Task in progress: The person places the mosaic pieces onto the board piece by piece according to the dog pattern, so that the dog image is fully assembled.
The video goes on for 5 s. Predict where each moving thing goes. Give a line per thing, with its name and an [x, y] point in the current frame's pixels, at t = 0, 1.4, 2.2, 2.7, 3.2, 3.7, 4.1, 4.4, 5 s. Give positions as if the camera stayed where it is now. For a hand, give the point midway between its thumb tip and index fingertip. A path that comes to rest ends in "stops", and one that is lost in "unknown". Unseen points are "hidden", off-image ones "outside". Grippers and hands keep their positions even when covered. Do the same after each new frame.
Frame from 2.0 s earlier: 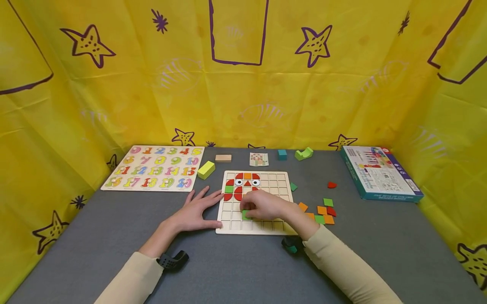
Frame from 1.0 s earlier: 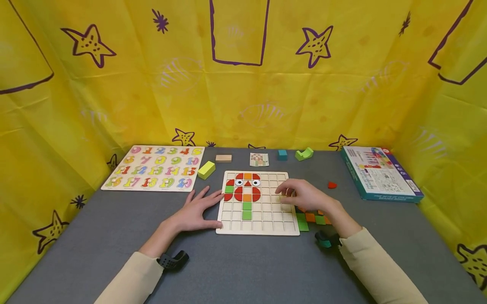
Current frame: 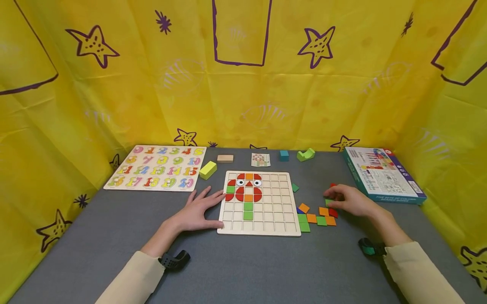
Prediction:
green square tile: [330, 202] [297, 199] [254, 217] [248, 224] stops
right hand: [324, 202] [293, 199] [249, 217] [242, 225] [242, 226] [259, 214] [280, 207] [293, 206] [301, 208]

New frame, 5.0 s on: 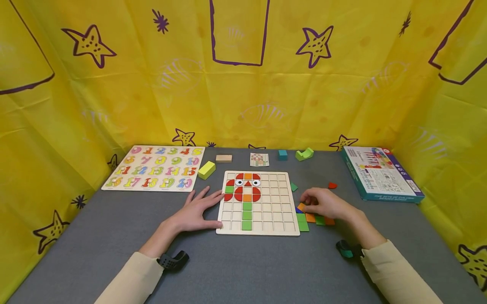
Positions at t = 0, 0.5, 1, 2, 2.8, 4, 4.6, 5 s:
orange square tile: [302, 207] [302, 206] [290, 199] [257, 205] stops
orange square tile: hidden hidden hidden hidden hidden [323, 212] [322, 211] [305, 207]
right hand: [300, 208] [300, 207] [287, 198] [252, 205] [257, 204] [311, 208] [316, 211] [298, 205]

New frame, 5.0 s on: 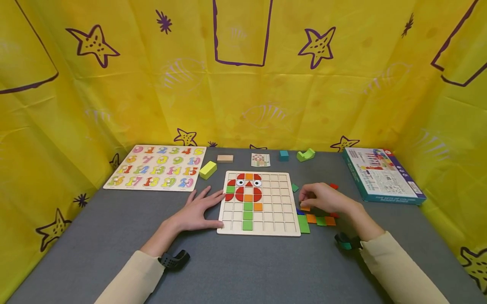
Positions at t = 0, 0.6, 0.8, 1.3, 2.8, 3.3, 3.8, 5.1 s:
orange square tile: [306, 208] [267, 212] [260, 214] stops
orange square tile: [311, 219] hidden hidden hidden [311, 218] [311, 215] [289, 204] [268, 207]
right hand: [299, 205] [262, 211] [256, 213] [253, 217] [305, 220] [306, 214] [284, 204] [267, 206]

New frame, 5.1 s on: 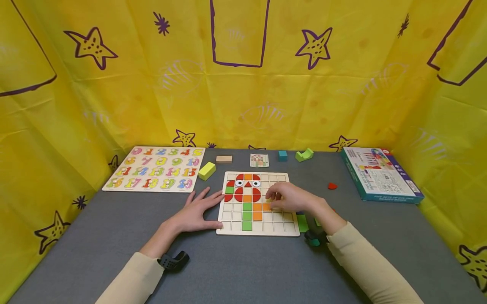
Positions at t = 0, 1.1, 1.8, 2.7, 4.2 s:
orange square tile: hidden [328, 220] [329, 219] [290, 212] [267, 215]
right hand: [266, 206] [319, 220] [323, 222] [286, 212] [262, 218]

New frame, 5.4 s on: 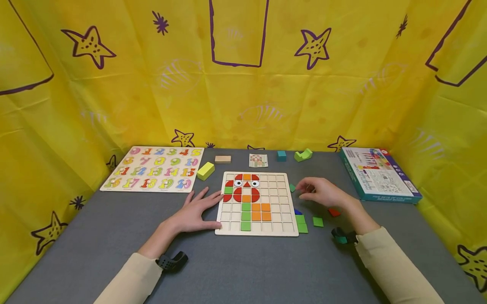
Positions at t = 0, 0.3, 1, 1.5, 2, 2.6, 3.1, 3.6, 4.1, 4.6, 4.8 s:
teal quarter-circle tile: [292, 188] [292, 188] [294, 188] [299, 190] [296, 191] [285, 200] [277, 205] stops
right hand: [297, 196] [294, 191] [291, 191] [296, 195] [293, 193] [281, 198] [274, 204] [272, 208] [274, 206] [287, 202] [293, 201]

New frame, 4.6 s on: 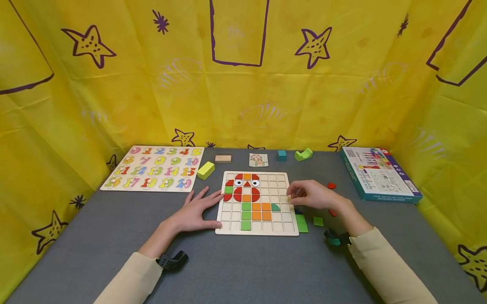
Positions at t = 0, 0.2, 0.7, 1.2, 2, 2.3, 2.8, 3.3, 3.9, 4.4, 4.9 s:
green square tile: [318, 221] [318, 221] [318, 221] [317, 221] [306, 213] [291, 212] [277, 216] stops
right hand: [288, 201] [293, 201] [303, 211] [313, 223] [302, 214] [288, 212] [274, 215] [275, 216] [295, 215] [297, 221] [297, 223]

